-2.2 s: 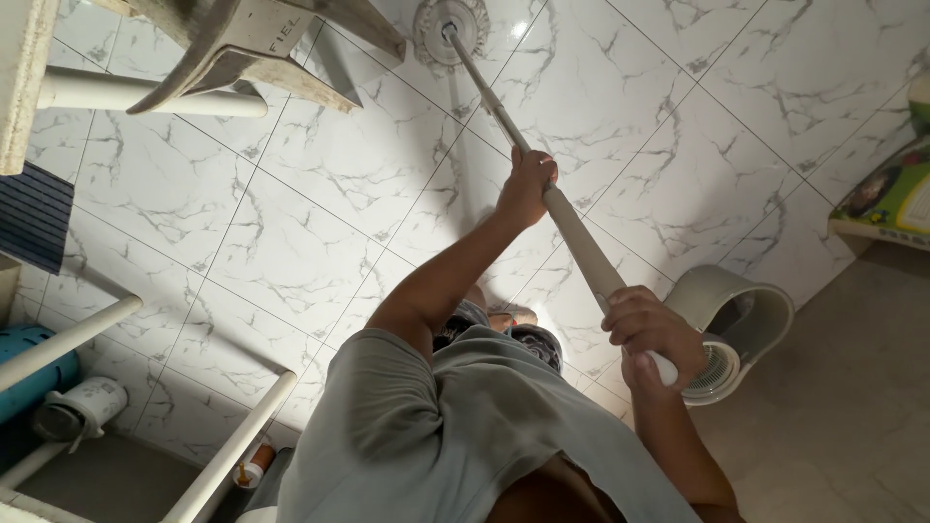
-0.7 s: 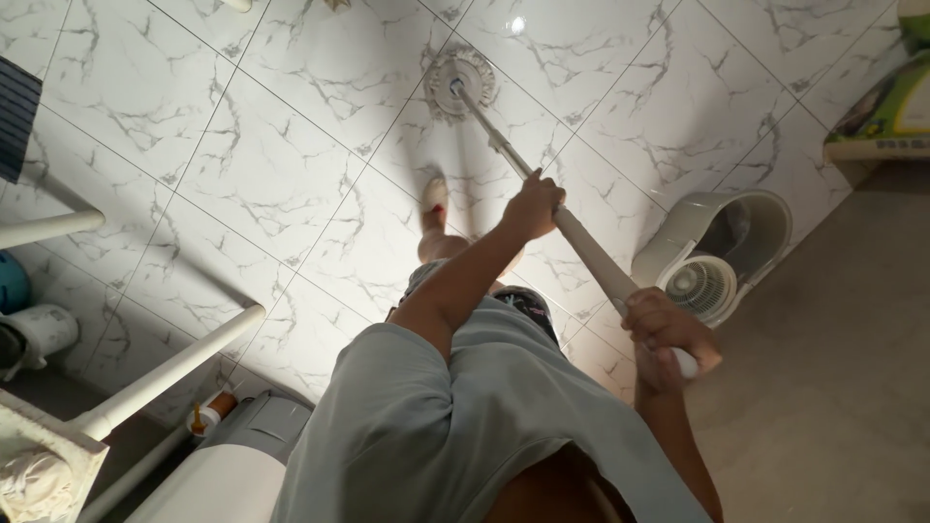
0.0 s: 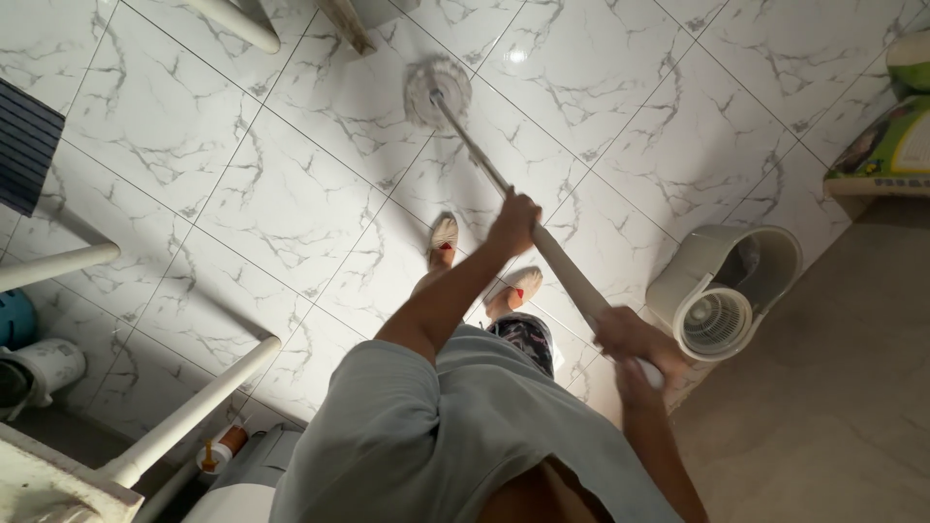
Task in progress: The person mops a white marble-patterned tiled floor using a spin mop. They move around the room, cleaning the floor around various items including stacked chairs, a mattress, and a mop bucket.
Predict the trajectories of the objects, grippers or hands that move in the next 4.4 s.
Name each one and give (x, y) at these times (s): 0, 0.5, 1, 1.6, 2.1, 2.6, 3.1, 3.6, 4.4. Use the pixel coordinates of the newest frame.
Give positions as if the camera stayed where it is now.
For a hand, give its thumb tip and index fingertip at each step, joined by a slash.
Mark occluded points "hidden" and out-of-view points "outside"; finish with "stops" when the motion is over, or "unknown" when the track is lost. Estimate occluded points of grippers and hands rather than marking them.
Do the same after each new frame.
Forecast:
spin mop with long gray handle: (501, 183) (447, 125) (465, 171) (494, 209) (583, 343) (585, 225) (563, 316) (525, 308) (392, 275)
left hand: (535, 228)/(535, 225) (488, 170)/(491, 166) (505, 221)/(508, 219) (514, 247)/(518, 238) (576, 370)/(582, 373) (561, 249)/(570, 248) (559, 344)/(560, 337) (546, 319)/(549, 316) (451, 289)/(456, 288)
right hand: (625, 365)/(610, 353) (539, 276)/(536, 279) (548, 352)/(542, 351) (571, 392)/(570, 389) outside (615, 423)/(605, 408) outside outside/(633, 512) (473, 466)/(474, 459)

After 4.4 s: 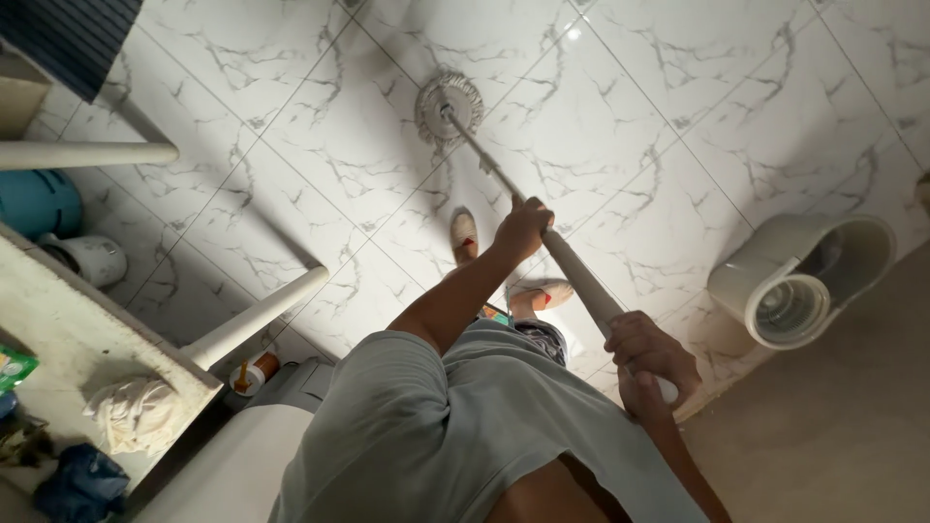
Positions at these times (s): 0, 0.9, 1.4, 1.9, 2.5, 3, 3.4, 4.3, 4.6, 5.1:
spin mop with long gray handle: (513, 189) (449, 90) (432, 98) outside outside outside outside outside outside outside
left hand: (543, 227)/(549, 226) (502, 135)/(504, 133) (471, 130)/(479, 115) (434, 35)/(434, 30) (421, 90)/(418, 83) (410, 82)/(410, 76) (410, 22)/(414, 18) outside (386, 85)/(385, 76) (392, 5)/(392, 2)
right hand: (643, 368)/(630, 367) (491, 235)/(492, 239) (454, 226)/(453, 233) (371, 63)/(366, 68) (309, 105)/(298, 91) (323, 114)/(314, 106) (319, 25)/(323, 33) (316, 16)/(303, 7) (287, 102)/(268, 96) (285, 16)/(274, 0)

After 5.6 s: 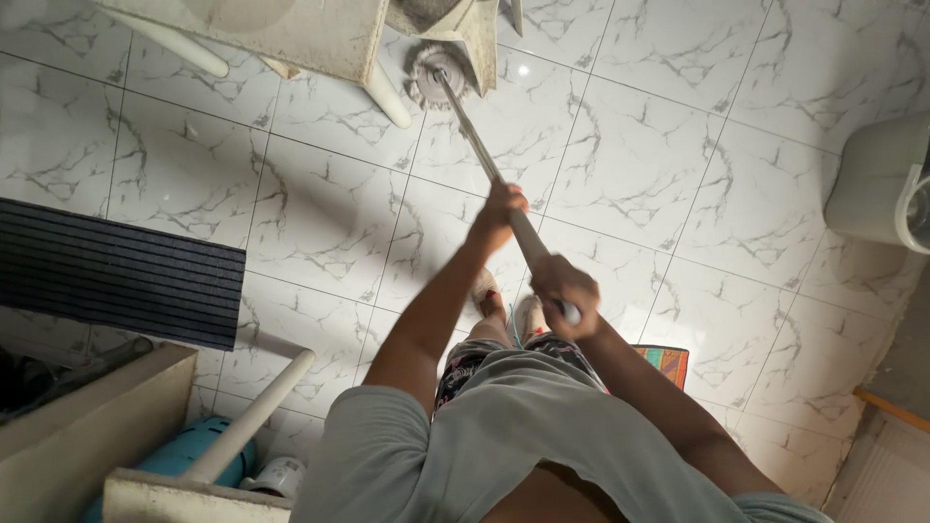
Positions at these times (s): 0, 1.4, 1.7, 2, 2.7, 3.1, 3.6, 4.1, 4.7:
spin mop with long gray handle: (491, 171) (527, 317) (520, 322) (441, 264) (366, 212) (339, 218) (287, 203) (278, 205) (296, 234)
left hand: (521, 213)/(523, 209) (566, 317)/(565, 315) (567, 315)/(568, 314) (494, 259)/(495, 261) (446, 238)/(444, 229) (424, 224)/(424, 221) (366, 207)/(365, 206) (365, 209)/(365, 210) (394, 244)/(387, 239)
right hand: (549, 298)/(544, 299) (655, 449)/(653, 451) (646, 447)/(649, 448) (527, 374)/(531, 378) (431, 336)/(432, 334) (410, 307)/(416, 307) (337, 291)/(338, 295) (318, 290)/(327, 290) (345, 329)/(353, 330)

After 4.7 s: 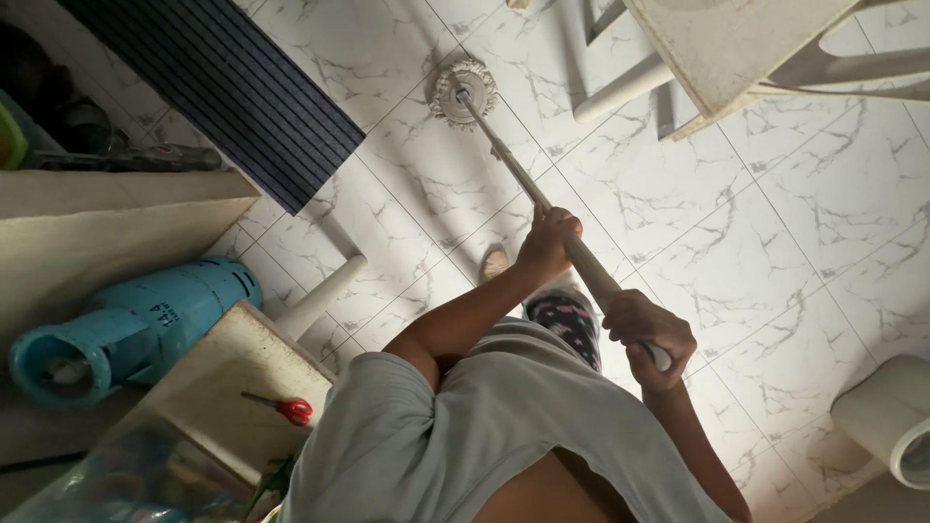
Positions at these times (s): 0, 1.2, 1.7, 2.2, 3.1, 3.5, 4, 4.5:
spin mop with long gray handle: (538, 198) (468, 7) outside outside outside outside outside outside
left hand: (577, 246)/(575, 239) (539, 92)/(535, 83) outside (385, 32)/(380, 15) (372, 78)/(370, 67) outside outside outside
right hand: (627, 342)/(621, 342) (552, 54)/(551, 72) outside outside (262, 40)/(260, 46) outside outside outside

